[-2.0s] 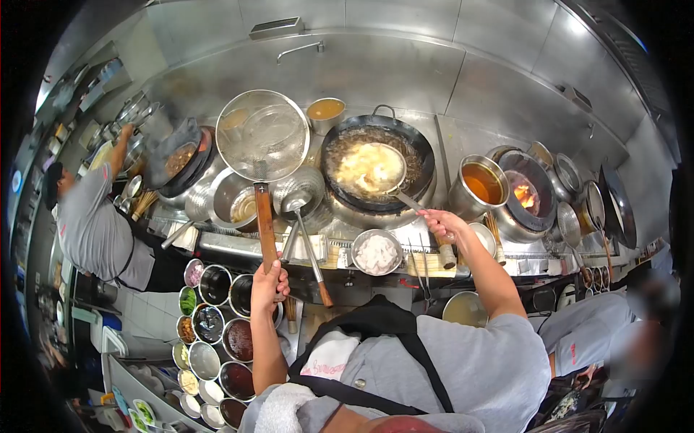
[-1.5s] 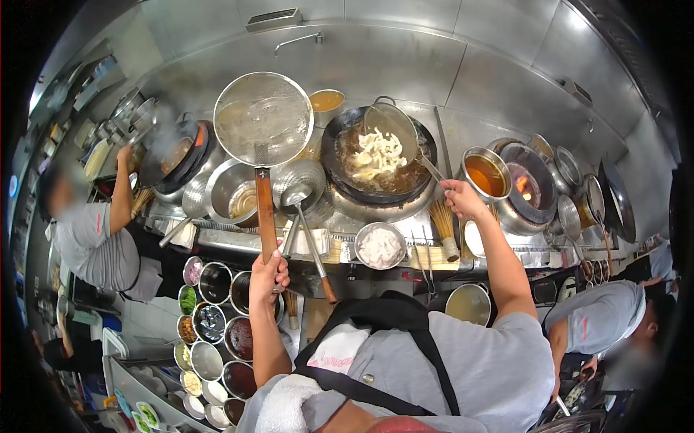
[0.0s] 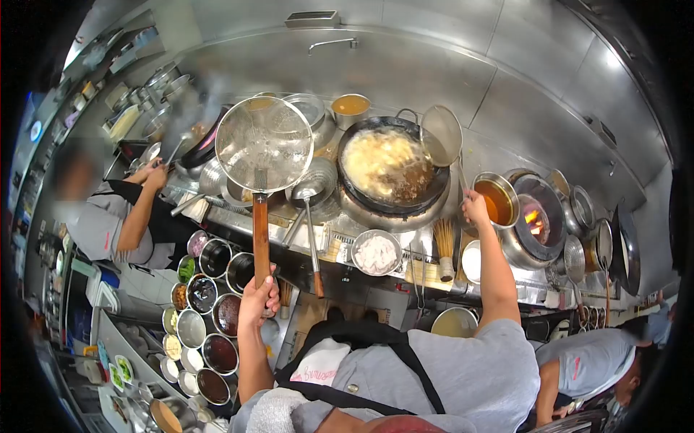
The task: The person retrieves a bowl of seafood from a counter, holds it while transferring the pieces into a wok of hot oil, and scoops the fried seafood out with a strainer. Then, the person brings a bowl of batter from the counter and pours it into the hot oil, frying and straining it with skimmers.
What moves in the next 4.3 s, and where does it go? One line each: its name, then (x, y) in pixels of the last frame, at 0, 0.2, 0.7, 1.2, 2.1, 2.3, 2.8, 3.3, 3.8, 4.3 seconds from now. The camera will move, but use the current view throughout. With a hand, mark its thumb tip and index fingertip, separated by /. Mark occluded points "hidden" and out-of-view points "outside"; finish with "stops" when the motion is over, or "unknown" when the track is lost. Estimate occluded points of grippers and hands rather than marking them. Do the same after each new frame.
large mesh strainer with wooden handle: (264, 146) (261, 150) (271, 128) (307, 117) (364, 135) (344, 118) (313, 123) (330, 120) (362, 142) (354, 117)
small mesh skimmer with metal handle: (440, 136) (418, 146) (383, 162) (390, 157) (443, 149) (421, 165) (374, 168) (399, 151) (396, 117) (409, 155)
batch of fried seafood pieces: (380, 160) (380, 160) (372, 162) (375, 155) (367, 139) (345, 123) (314, 127) (328, 124) (361, 148) (352, 122)
left hand: (270, 277)/(274, 268) (271, 285)/(273, 276) (258, 261)/(263, 253) (277, 226)/(279, 223) (337, 232)/(342, 229) (317, 222)/(323, 219) (295, 218)/(299, 217) (309, 212)/(312, 211) (321, 220)/(326, 222) (315, 211)/(319, 210)
right hand: (465, 197)/(464, 187) (451, 203)/(446, 195) (420, 214)/(413, 210) (414, 210)/(408, 207) (457, 217)/(457, 205) (438, 222)/(435, 215) (412, 220)/(405, 217) (435, 220)/(429, 215) (418, 206)/(419, 189) (408, 244)/(410, 231)

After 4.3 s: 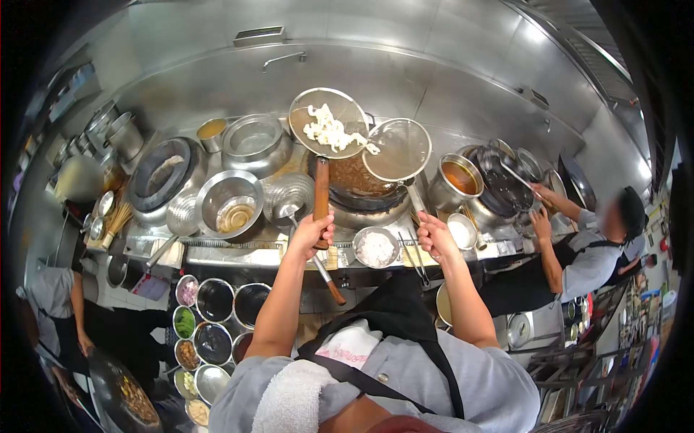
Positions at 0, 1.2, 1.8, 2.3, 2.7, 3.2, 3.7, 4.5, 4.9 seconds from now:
large mesh strainer with wooden handle: (327, 126) (196, 188) (228, 195) stops
small mesh skimmer with metal handle: (396, 149) (241, 190) (237, 202) stops
metal bowl of battered seafood: (375, 248) (375, 248) (375, 248) (375, 248) (374, 248) (372, 228) (364, 220) (351, 213) (340, 223)
metal tongs: (414, 258) (414, 258) (414, 258) (413, 265) (423, 271) (427, 206) (393, 215) (410, 138) (390, 162)
batch of fried seafood pieces: (331, 130) (199, 191) (230, 197) stops
left hand: (332, 216)/(333, 215) (244, 282)/(246, 275) (241, 250)/(238, 252) (371, 262)/(373, 267) (365, 262)/(366, 262) (360, 247)/(361, 249) (354, 243)/(352, 250) (343, 231)/(346, 230) (333, 244)/(336, 241)
right hand: (422, 223)/(418, 213) (280, 248)/(274, 238) (416, 264)/(419, 257) (411, 273)/(416, 271) (425, 268)/(424, 267) (439, 233)/(438, 214) (414, 227)/(412, 213) (435, 147)/(431, 137) (395, 165)/(396, 169)

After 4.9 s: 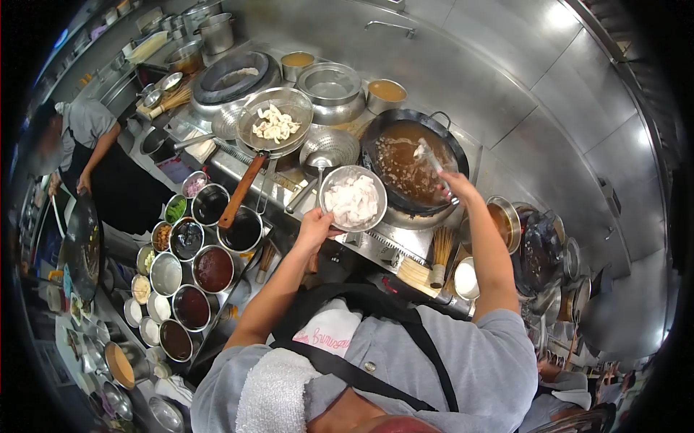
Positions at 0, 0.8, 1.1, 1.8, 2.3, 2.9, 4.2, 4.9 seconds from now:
metal bowl of battered seafood: (352, 198) (344, 185) (353, 179) (358, 184) (364, 175) (343, 181) (353, 173) (355, 177)
metal tongs: (437, 169) (441, 137) (397, 181) (458, 187) (417, 190) (420, 169) (452, 189) (435, 173)
left hand: (333, 212)/(339, 212) (325, 200)/(331, 197) (335, 191)/(334, 197) (340, 196)/(343, 196) (347, 190)/(349, 189) (329, 195)/(333, 193) (336, 188)/(341, 186) (339, 191)/(343, 190)
right hand: (439, 174)/(438, 179) (452, 157)/(456, 146) (421, 199)/(426, 181) (472, 203)/(476, 198) (431, 207)/(437, 196) (434, 186)/(441, 179) (458, 206)/(464, 203) (455, 196)/(459, 185)

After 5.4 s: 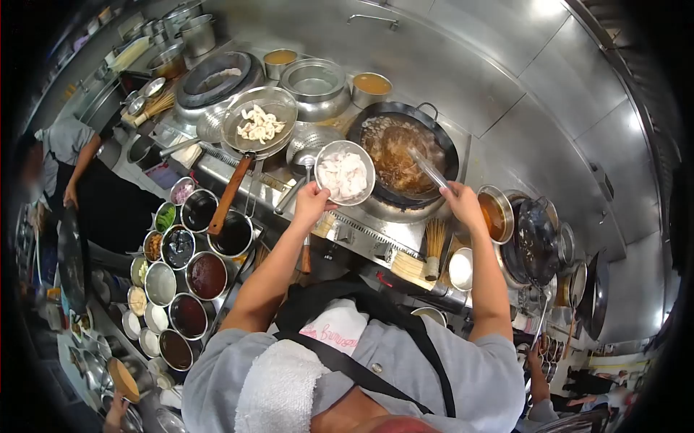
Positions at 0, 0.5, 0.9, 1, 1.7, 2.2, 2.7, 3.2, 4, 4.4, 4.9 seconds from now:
metal bowl of battered seafood: (345, 173) (343, 172) (347, 175) (348, 174) (349, 178) (333, 181) (339, 166) (343, 166) (380, 151) (362, 172) (338, 171)
metal tongs: (429, 169) (410, 172) (449, 183) (453, 176) (403, 175) (414, 127) (375, 169) (395, 171) (466, 117) (453, 107) (435, 114)
left hand: (327, 190)/(333, 187) (328, 187)/(332, 185) (330, 190)/(335, 188) (330, 189)/(336, 186) (334, 192)/(335, 193) (319, 197)/(322, 197) (327, 187)/(328, 186) (329, 184)/(330, 184) (360, 157)/(359, 160) (341, 182)/(344, 182) (319, 185)/(322, 184)
right hand: (440, 190)/(445, 183) (432, 194)/(436, 183) (459, 200)/(465, 195) (460, 194)/(463, 192) (424, 192)/(427, 180) (422, 136)/(425, 142) (399, 181)/(405, 170) (417, 184)/(420, 176) (494, 130)/(492, 119) (471, 119)/(474, 112) (443, 126)/(450, 137)

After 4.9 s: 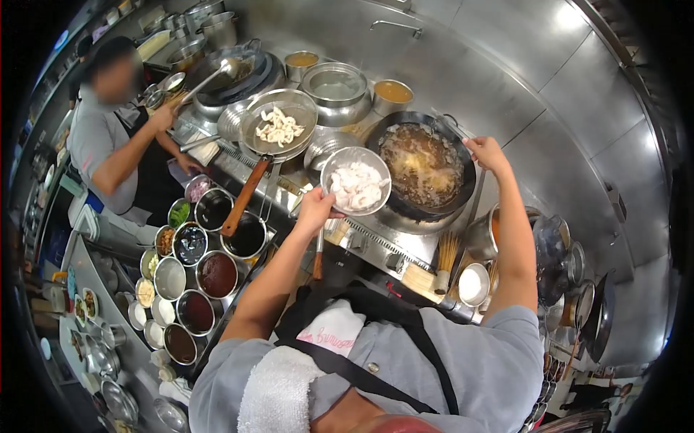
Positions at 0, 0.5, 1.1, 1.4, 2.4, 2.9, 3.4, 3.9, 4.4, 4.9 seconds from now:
metal bowl of battered seafood: (356, 181) (360, 187) (348, 195) (357, 189) (365, 192) (368, 186) (397, 180) (395, 188) (380, 174) (383, 185)
metal tongs: (455, 129) (398, 195) (437, 175) (413, 194) (426, 189) (429, 203) (452, 190) (478, 162) (468, 140) (431, 190)
left hand: (335, 194)/(339, 194) (340, 199)/(334, 204) (330, 207)/(330, 210) (339, 201)/(336, 206) (348, 206)/(344, 210) (352, 201)/(351, 202) (380, 193)/(379, 194) (376, 203)/(378, 200) (363, 185)/(360, 188) (363, 191)/(356, 193)
right hand: (463, 142)/(470, 153) (421, 212)/(425, 197) (449, 191)/(449, 198) (427, 211)/(435, 197) (440, 207)/(448, 194) (448, 224)/(453, 209) (468, 212)/(474, 200) (491, 182)/(496, 175) (476, 156)/(480, 160) (447, 209)/(453, 187)

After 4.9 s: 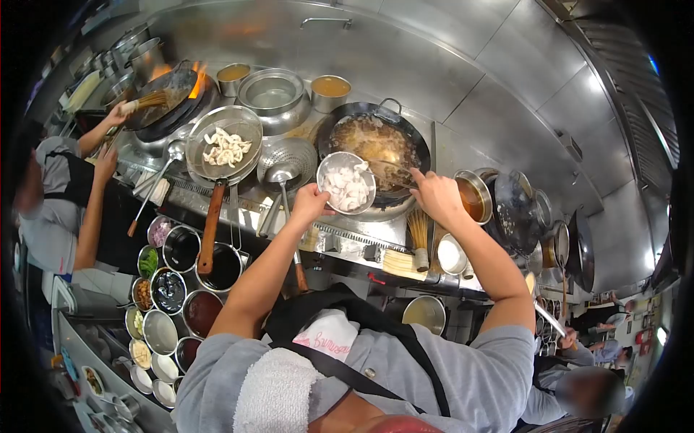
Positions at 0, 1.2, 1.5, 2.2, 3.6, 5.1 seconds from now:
metal bowl of battered seafood: (346, 183) (330, 185) (328, 186) (325, 181) (342, 183) (328, 179)
metal tongs: (396, 178) (390, 183) (387, 189) (381, 176) (389, 187) (359, 178)
left hand: (328, 193)/(322, 197) (314, 198)/(312, 202) (312, 199)/(308, 204) (311, 195)/(309, 199) (326, 194)/(321, 200) (309, 196)/(310, 196)
right hand: (416, 191)/(417, 170) (410, 204)/(415, 187) (406, 206)/(408, 188) (398, 196)/(404, 181) (405, 203)/(410, 185) (383, 195)/(387, 183)

